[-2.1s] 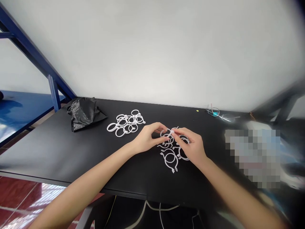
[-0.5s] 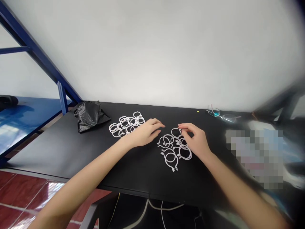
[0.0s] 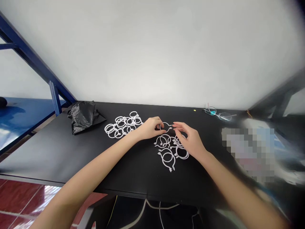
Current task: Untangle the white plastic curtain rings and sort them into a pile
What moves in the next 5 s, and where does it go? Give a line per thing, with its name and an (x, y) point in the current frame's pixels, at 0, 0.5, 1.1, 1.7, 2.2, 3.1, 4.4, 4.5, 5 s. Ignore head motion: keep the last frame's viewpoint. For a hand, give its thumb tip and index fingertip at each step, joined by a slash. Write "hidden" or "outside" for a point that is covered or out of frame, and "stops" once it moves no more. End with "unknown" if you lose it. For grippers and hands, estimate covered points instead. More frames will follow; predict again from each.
white plastic curtain ring: (165, 127) (161, 136) (162, 137) (124, 127) hidden hidden hidden hidden hidden
white plastic curtain ring: (161, 141) (161, 141) (161, 141) (161, 141) (161, 141) (164, 134) (156, 126) (152, 124) (157, 134)
white plastic curtain ring: (165, 139) (165, 139) (165, 139) (165, 139) (165, 139) (167, 137) (165, 131) (169, 139) (169, 126)
left hand: (166, 132)/(164, 130) (164, 139)/(166, 137) (168, 144)/(169, 134) (131, 132)/(133, 122) (151, 139)/(159, 136) (164, 133)/(166, 130) (152, 122)/(153, 121) (149, 120)/(150, 119) (160, 131)/(159, 127)
right hand: (176, 130)/(173, 124) (168, 139)/(165, 136) (171, 138)/(169, 139) (173, 135)/(176, 122) (175, 131)/(174, 125) (173, 133)/(170, 132) (173, 135)/(170, 136) (174, 135)/(170, 137) (172, 133)/(173, 133)

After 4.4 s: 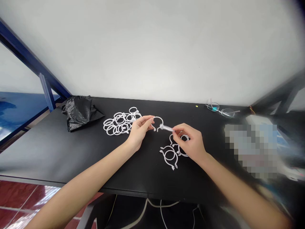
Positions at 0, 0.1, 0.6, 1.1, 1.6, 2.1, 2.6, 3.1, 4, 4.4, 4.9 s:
white plastic curtain ring: (158, 123) (153, 121) (159, 131) (159, 133) (160, 140) (161, 139) (162, 138) (136, 124) hidden hidden hidden
white plastic curtain ring: (167, 128) (171, 137) (172, 123) (163, 128) (163, 128) (163, 128) (163, 128) (163, 128) (167, 127) (162, 131) (162, 140)
left hand: (154, 118)/(154, 117) (151, 117)/(151, 115) (162, 128)/(160, 124) (163, 127)/(162, 130) (167, 138)/(166, 136) (168, 136)/(169, 137) (170, 140)/(171, 136) (143, 128)/(140, 120) (162, 133)/(161, 118) (164, 136)/(170, 123) (171, 144)/(172, 137)
right hand: (176, 132)/(173, 133) (177, 133)/(173, 134) (175, 130)/(175, 130) (172, 132)/(170, 132) (168, 139)/(165, 137) (169, 136)/(169, 137) (169, 135)/(168, 136) (164, 142)/(161, 137) (172, 135)/(170, 132) (169, 140)/(167, 128) (170, 137)/(168, 137)

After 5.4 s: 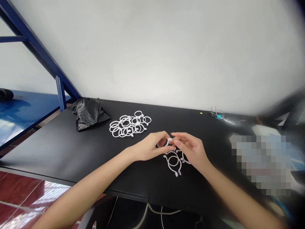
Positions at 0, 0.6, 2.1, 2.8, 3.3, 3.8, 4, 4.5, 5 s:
white plastic curtain ring: (163, 142) (148, 125) (150, 126) (150, 126) hidden hidden hidden hidden hidden
white plastic curtain ring: (174, 165) (174, 165) (164, 141) (166, 138) (162, 133) (140, 122) hidden hidden hidden
white plastic curtain ring: (172, 158) (172, 158) (172, 158) (172, 158) (172, 158) (175, 148) (178, 146) (168, 140) (167, 138)
left hand: (174, 148)/(168, 145) (153, 127)/(152, 121) (169, 139)/(166, 136) (175, 144)/(172, 136) (167, 138)/(167, 129) (148, 123)/(149, 119) (165, 137)/(166, 127) (172, 145)/(174, 137) (171, 145)/(173, 136)
right hand: (175, 140)/(171, 135) (183, 137)/(180, 136) (175, 145)/(172, 138) (175, 142)/(172, 142) (174, 142)/(172, 137) (169, 147)/(167, 146) (173, 143)/(173, 141) (175, 141)/(175, 138) (176, 140)/(174, 139)

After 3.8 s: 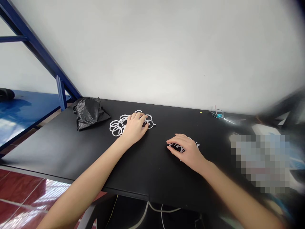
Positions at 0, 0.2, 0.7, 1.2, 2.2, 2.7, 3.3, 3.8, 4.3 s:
white plastic curtain ring: (174, 147) (177, 145) (167, 139) (166, 137) (143, 123) hidden hidden hidden hidden
white plastic curtain ring: hidden hidden hidden hidden hidden (173, 144) (166, 132) (172, 142) (170, 142)
left hand: (147, 123)/(148, 118) (165, 136)/(166, 126) (171, 144)/(174, 136) (170, 144)/(172, 135) (150, 124)/(152, 120) (168, 148)/(170, 144) (162, 136)/(162, 136) (171, 142)/(173, 141) (172, 140)/(172, 140)
right hand: (169, 146)/(166, 145) (173, 142)/(172, 140) (175, 140)/(175, 137) (175, 139)/(174, 138) (176, 139)/(176, 145) (175, 138)/(174, 141) (178, 135)/(178, 135) (170, 147)/(168, 137) (169, 147)/(167, 140)

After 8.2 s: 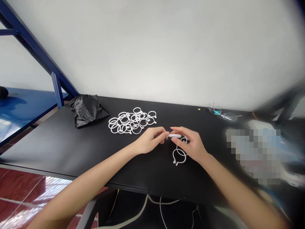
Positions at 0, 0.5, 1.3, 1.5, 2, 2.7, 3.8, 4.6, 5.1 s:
white plastic curtain ring: (174, 135) (178, 134) (179, 134) (153, 114) hidden hidden hidden hidden hidden
white plastic curtain ring: hidden hidden hidden hidden (185, 137) (173, 132) (170, 136) (144, 118) hidden
white plastic curtain ring: hidden hidden hidden (187, 143) (187, 143) hidden hidden (183, 129) (166, 132)
left hand: (169, 133)/(165, 142) (174, 134)/(168, 143) (173, 133)/(169, 144) (150, 116)/(148, 121) (147, 115)/(146, 115) (174, 140)/(176, 129) (173, 142)/(179, 135) (151, 120)/(152, 114) (171, 140)/(170, 128)
right hand: (173, 138)/(170, 130) (174, 131)/(174, 140) (179, 131)/(175, 128) (185, 123)/(183, 122) (182, 135)/(178, 131) (176, 133)/(173, 133) (175, 136)/(173, 136) (187, 126)/(184, 125) (173, 136)/(172, 131)

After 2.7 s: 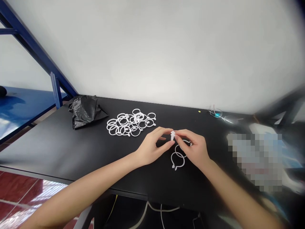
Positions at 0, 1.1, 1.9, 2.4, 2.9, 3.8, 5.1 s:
white plastic curtain ring: (172, 135) (169, 140) (142, 120) hidden hidden hidden hidden
white plastic curtain ring: hidden hidden (183, 132) (165, 135) (165, 136) (138, 119) hidden
white plastic curtain ring: (181, 150) (181, 150) (181, 150) (181, 150) (181, 150) (175, 139) (170, 139)
left hand: (174, 143)/(176, 132) (172, 145)/(178, 138) (150, 122)/(151, 116) (170, 144)/(169, 131) (168, 142)/(169, 133) (147, 119)/(146, 112) (175, 146)/(176, 138)
right hand: (176, 136)/(173, 136) (174, 139)/(172, 140) (186, 129)/(184, 128) (172, 140)/(171, 134) (174, 141)/(171, 141) (177, 135)/(177, 138) (174, 138)/(172, 138)

